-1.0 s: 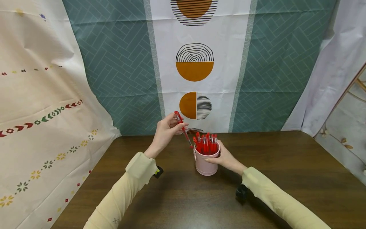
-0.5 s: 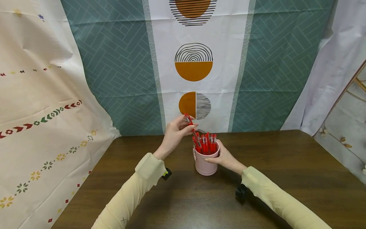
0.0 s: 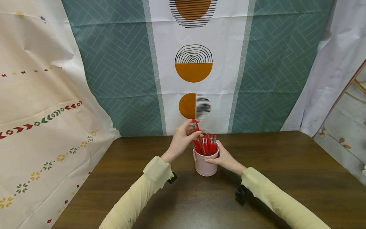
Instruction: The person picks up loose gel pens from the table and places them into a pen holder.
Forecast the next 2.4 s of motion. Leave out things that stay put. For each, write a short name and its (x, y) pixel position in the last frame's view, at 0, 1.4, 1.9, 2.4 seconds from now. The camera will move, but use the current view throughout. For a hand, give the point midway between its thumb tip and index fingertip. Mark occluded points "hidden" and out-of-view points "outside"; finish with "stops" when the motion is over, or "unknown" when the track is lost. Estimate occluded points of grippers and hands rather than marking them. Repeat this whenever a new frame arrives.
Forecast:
left hand: (199, 128) (204, 137) (202, 138) unknown

